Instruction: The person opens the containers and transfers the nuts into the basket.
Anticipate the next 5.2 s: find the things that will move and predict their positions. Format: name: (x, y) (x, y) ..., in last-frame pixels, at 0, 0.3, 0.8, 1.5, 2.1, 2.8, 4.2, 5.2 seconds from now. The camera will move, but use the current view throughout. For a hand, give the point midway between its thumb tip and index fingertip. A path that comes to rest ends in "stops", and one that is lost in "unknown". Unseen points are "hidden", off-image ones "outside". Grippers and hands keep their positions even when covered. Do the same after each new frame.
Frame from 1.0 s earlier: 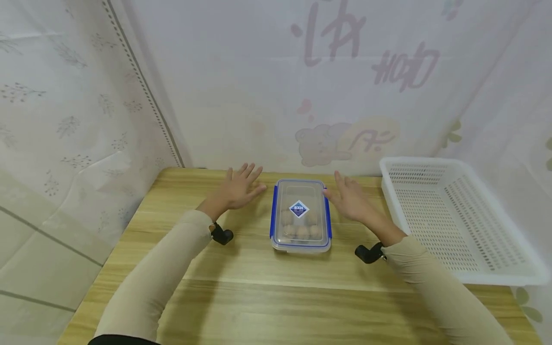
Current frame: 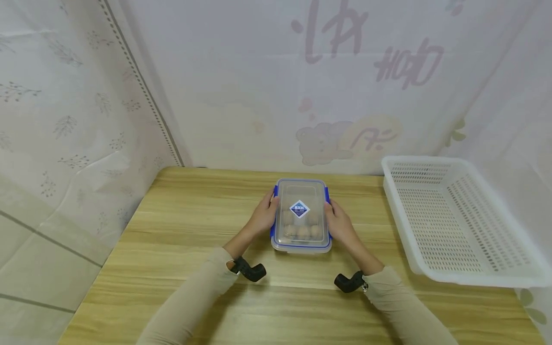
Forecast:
left hand: (269, 191) (268, 192) (268, 193) (268, 193) (267, 193) (265, 200) (272, 207) (271, 202)
right hand: (322, 200) (322, 201) (323, 201) (328, 206) (313, 202) (314, 203) (319, 214) (320, 210)

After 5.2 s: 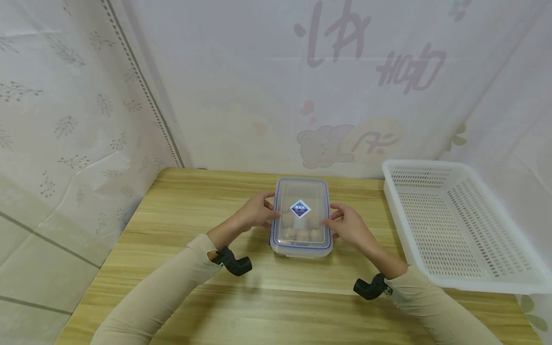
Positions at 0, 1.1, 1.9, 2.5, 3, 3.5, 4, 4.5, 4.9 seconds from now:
clear plastic lid with blue trim: (302, 213) (303, 184) (305, 178) (292, 185) (269, 190) (249, 199) (236, 205) (224, 214) (222, 218)
left hand: (271, 204) (267, 177) (270, 162) (258, 171) (235, 178) (217, 188) (204, 194) (193, 204) (190, 209)
right hand: (320, 213) (329, 182) (332, 170) (316, 176) (290, 181) (270, 191) (256, 197) (244, 205) (243, 218)

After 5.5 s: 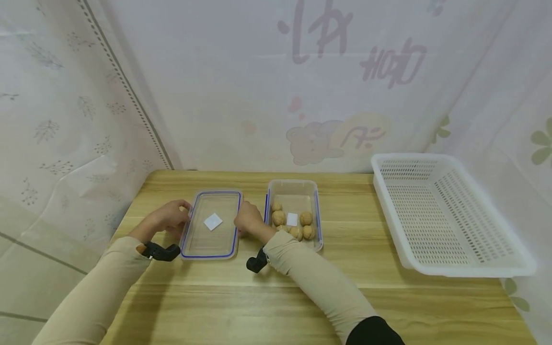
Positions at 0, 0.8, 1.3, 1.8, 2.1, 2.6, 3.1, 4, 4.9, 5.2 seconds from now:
left hand: (181, 218) (181, 221) (177, 204) (191, 191) (211, 189) (242, 199) (256, 206) (262, 212) stops
right hand: (235, 221) (234, 212) (222, 200) (251, 177) (265, 175) (273, 183) (271, 195) (266, 206) (267, 205) (270, 197)

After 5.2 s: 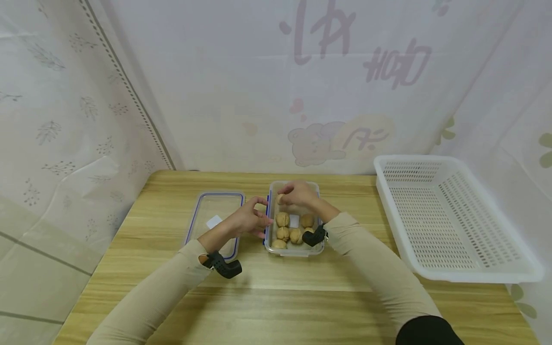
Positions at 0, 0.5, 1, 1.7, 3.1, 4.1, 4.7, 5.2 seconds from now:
walnut: (282, 200) (288, 182) (306, 167) (364, 154) (393, 183) hidden hidden hidden
right hand: (271, 198) (278, 181) (297, 164) (358, 151) (387, 182) (380, 183) (388, 177) (391, 171)

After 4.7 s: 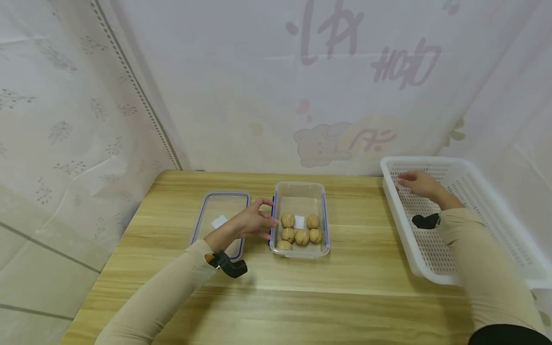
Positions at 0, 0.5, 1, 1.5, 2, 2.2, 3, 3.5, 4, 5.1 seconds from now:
right hand: (395, 178) (398, 172) (389, 170) (370, 172) (344, 176) (333, 181) (292, 199) (279, 208) (275, 214) (278, 216)

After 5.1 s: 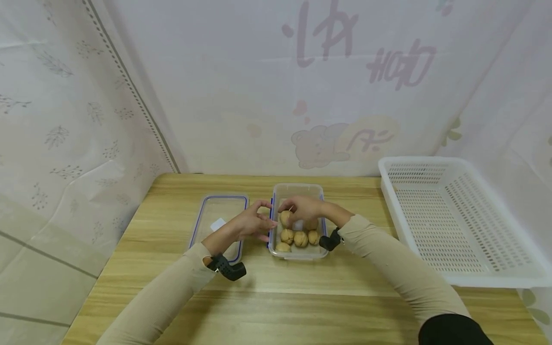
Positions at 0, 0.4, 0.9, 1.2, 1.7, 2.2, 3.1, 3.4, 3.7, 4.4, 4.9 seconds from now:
walnut: (285, 218) (289, 207) (297, 195) (308, 185) (331, 170) (367, 154) (405, 157) (408, 164) (410, 172) (408, 186) (406, 189)
right hand: (276, 219) (279, 209) (288, 195) (298, 185) (324, 167) (360, 151) (402, 155) (404, 161) (406, 170) (403, 183) (400, 187)

